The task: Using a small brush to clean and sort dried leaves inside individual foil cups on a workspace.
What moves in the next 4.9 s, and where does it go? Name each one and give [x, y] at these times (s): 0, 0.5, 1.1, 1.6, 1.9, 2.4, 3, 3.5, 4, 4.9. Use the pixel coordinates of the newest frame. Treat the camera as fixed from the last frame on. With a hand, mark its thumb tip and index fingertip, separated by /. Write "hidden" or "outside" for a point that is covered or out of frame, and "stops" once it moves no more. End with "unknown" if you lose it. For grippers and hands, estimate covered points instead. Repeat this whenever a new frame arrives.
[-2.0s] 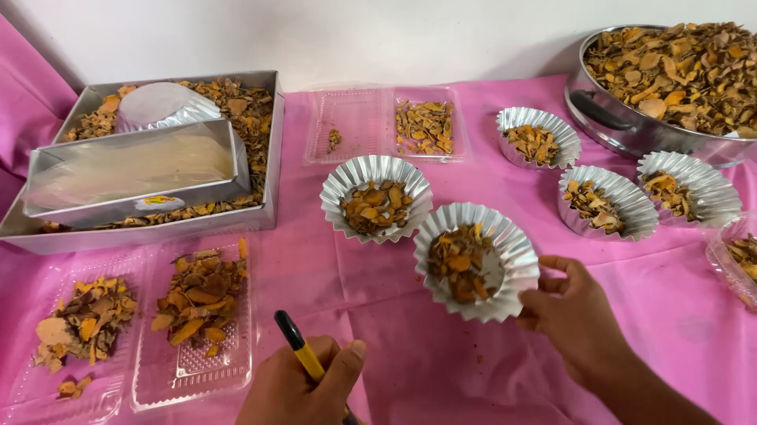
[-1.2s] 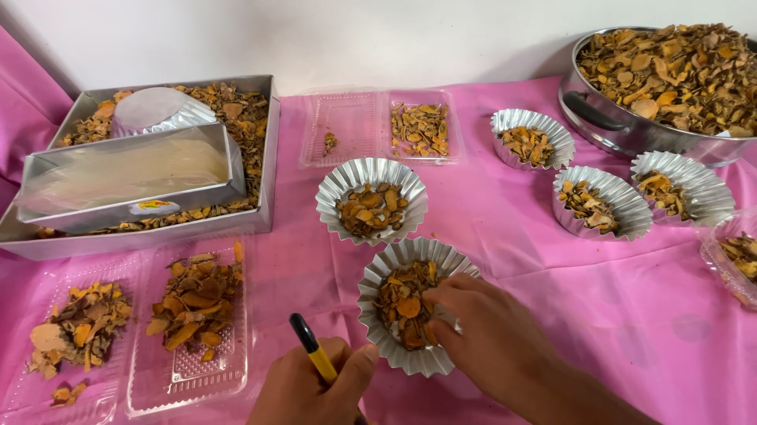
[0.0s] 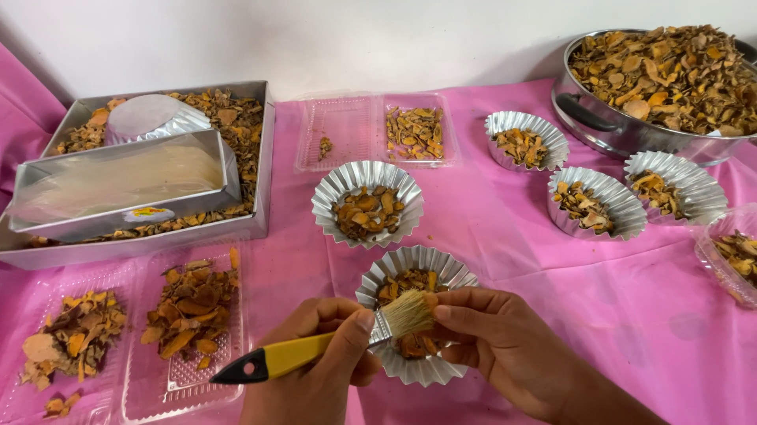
yellow-handled brush: [325, 345] [329, 335] [322, 341] [341, 320] [340, 324] [348, 344] [336, 342] [332, 340] [335, 345] [336, 335]
round orange dried slice: [431, 302] [440, 306] [423, 298] hidden hidden hidden [450, 317] [452, 303] [447, 321] hidden
left hand: [364, 311]/[367, 317] [335, 320]/[361, 305] [327, 331]/[355, 317] [330, 311]/[360, 310] [329, 306]/[357, 314] [334, 322]/[355, 326] [331, 328]/[350, 330] [325, 325]/[351, 328] [329, 327]/[360, 330] [315, 320]/[341, 326]
right hand: [436, 311]/[419, 303] [450, 305]/[430, 291] [432, 297]/[411, 284] [448, 305]/[424, 280] [448, 318]/[428, 291] [443, 339]/[428, 313] [460, 337]/[440, 298] [463, 303]/[455, 295] [445, 329]/[446, 326] [429, 356]/[418, 308]

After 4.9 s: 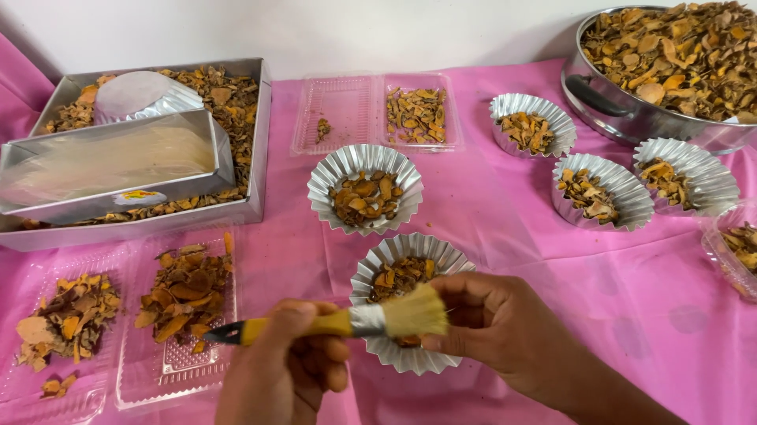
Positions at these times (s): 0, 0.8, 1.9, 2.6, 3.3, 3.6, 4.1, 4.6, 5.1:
yellow-handled brush: [329, 323] [335, 313] [305, 320] [336, 319] [329, 312] [326, 322] [307, 339] [346, 348] [335, 332]
round orange dried slice: hidden [448, 282] [433, 300] [442, 305] [445, 309] [440, 309] [422, 264] hidden hidden
left hand: [308, 308]/[334, 314] [322, 298]/[348, 306] [290, 301]/[313, 315] [301, 295]/[326, 306] [304, 299]/[333, 306] [319, 306]/[334, 326] [303, 316]/[326, 340] [323, 328]/[341, 349] [332, 315]/[351, 333]
right hand: [423, 346]/[413, 297] [452, 293]/[437, 274] [436, 306]/[424, 292] [441, 311]/[427, 300] [448, 304]/[429, 290] [443, 305]/[426, 295] [424, 278]/[417, 274] [414, 293]/[411, 282] [432, 330]/[425, 328]

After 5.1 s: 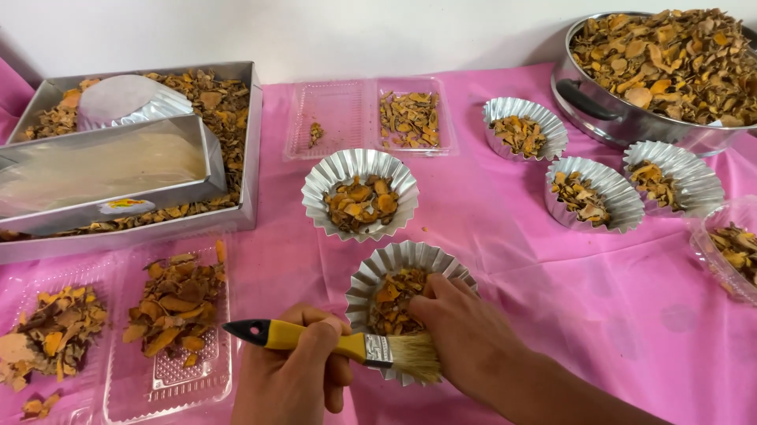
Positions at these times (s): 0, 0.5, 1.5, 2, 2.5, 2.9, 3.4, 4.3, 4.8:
yellow-handled brush: [334, 344] [333, 343] [318, 323] [312, 343] [318, 339] [324, 353] [321, 334] [332, 331] [326, 324]
thin orange dried slice: hidden hidden [434, 309] [432, 313] [432, 321] [432, 335] [434, 330] hidden hidden
left hand: [331, 327]/[350, 344] [331, 323]/[350, 343] [305, 308]/[333, 319] [306, 317]/[322, 349] [304, 312]/[330, 336] [311, 319]/[328, 358] [303, 313]/[328, 331] [314, 306]/[334, 329] [309, 302]/[339, 319]
right hand: [430, 338]/[423, 336] [436, 336]/[426, 339] [437, 312]/[439, 309] [436, 312]/[441, 309] [435, 319]/[434, 311] [435, 330]/[434, 320] [437, 321]/[433, 313] [438, 317]/[425, 314] [445, 318]/[435, 309]

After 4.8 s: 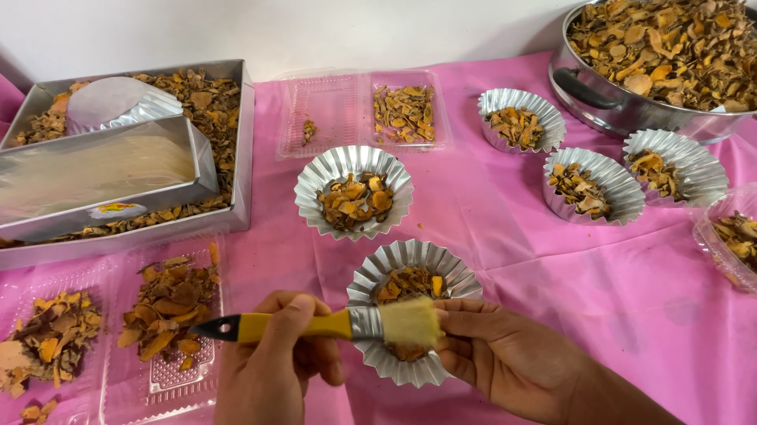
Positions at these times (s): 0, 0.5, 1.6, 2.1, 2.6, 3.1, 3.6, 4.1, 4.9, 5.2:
yellow-handled brush: [319, 325] [300, 326] [307, 324] [310, 335] [308, 332] [316, 326] [318, 326] [316, 323] [328, 348] [319, 339]
left hand: [301, 303]/[332, 319] [287, 306]/[311, 326] [302, 300]/[318, 328] [302, 311]/[323, 335] [303, 309]/[325, 337] [310, 303]/[326, 327] [309, 303]/[328, 328] [309, 303]/[331, 316] [326, 320]/[342, 356] [316, 308]/[334, 346]
right hand: [442, 316]/[433, 307] [435, 315]/[434, 314] [425, 343]/[406, 319] [423, 334]/[419, 334] [433, 324]/[426, 328] [419, 314]/[411, 298] [429, 299]/[433, 323] [432, 293]/[430, 316] [426, 307]/[428, 329] [426, 307]/[428, 325]

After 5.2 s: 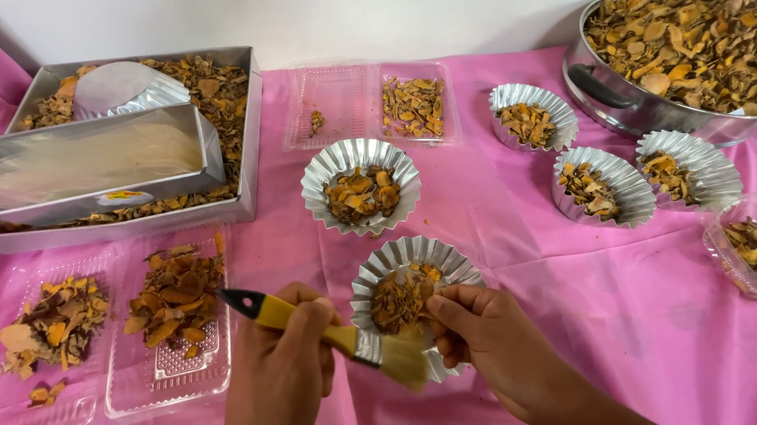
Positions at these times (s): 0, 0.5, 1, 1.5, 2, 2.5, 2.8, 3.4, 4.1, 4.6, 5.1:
yellow-handled brush: [324, 332] [298, 318] [276, 319] [314, 301] [324, 307] [317, 308] [317, 309] [338, 306] [313, 286] [300, 272] [273, 269]
pinch of brown dried pieces: [428, 299] [420, 311] [418, 316] [429, 302] [438, 310] [432, 310] [433, 308] [446, 315] [426, 289] [424, 285] [414, 287]
left hand: [322, 301]/[339, 339] [280, 294]/[299, 318] [252, 295]/[269, 315] [292, 272]/[303, 297] [304, 281]/[317, 305] [299, 286]/[313, 310] [303, 288]/[314, 314] [326, 285]/[337, 309] [310, 267]/[317, 290] [300, 252]/[307, 283] [262, 247]/[282, 264]
right hand: [431, 302]/[432, 320] [430, 312]/[437, 323] [433, 321]/[436, 329] [434, 312]/[425, 324] [440, 321]/[424, 327] [434, 317]/[417, 323] [435, 318]/[420, 323] [450, 325]/[428, 328] [432, 291]/[413, 302] [422, 289]/[406, 292] [424, 284]/[425, 293]

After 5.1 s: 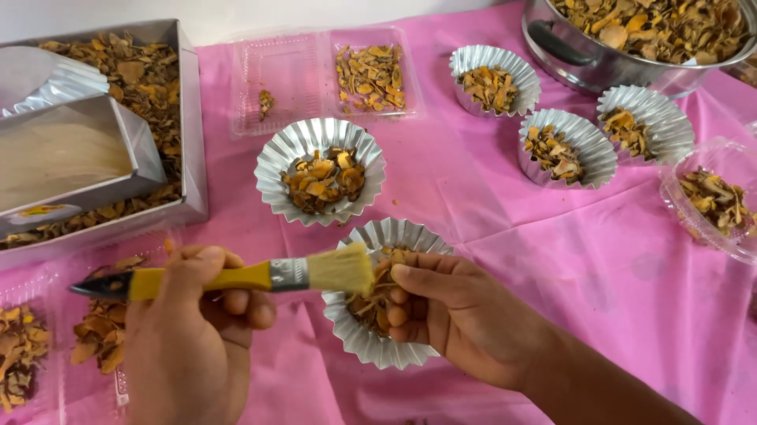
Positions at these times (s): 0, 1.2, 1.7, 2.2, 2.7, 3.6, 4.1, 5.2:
yellow-handled brush: [227, 279] [236, 302] [264, 290] [249, 300] [255, 296] [269, 294] [290, 283] [261, 304]
pinch of small dried scraps: hidden hidden hidden hidden hidden [391, 265] [416, 257] [386, 279]
left hand: [211, 256]/[237, 272] [225, 280]/[246, 297] [254, 270]/[276, 292] [237, 275]/[262, 297] [247, 276]/[267, 293] [265, 275]/[282, 296] [282, 264]/[300, 285] [254, 283]/[274, 300]
right hand: [394, 273]/[396, 282] [390, 312]/[381, 297] [397, 310]/[390, 302] [388, 323]/[384, 308] [401, 315]/[390, 301] [386, 281]/[385, 280] [407, 270]/[409, 264] [391, 275]/[384, 274]

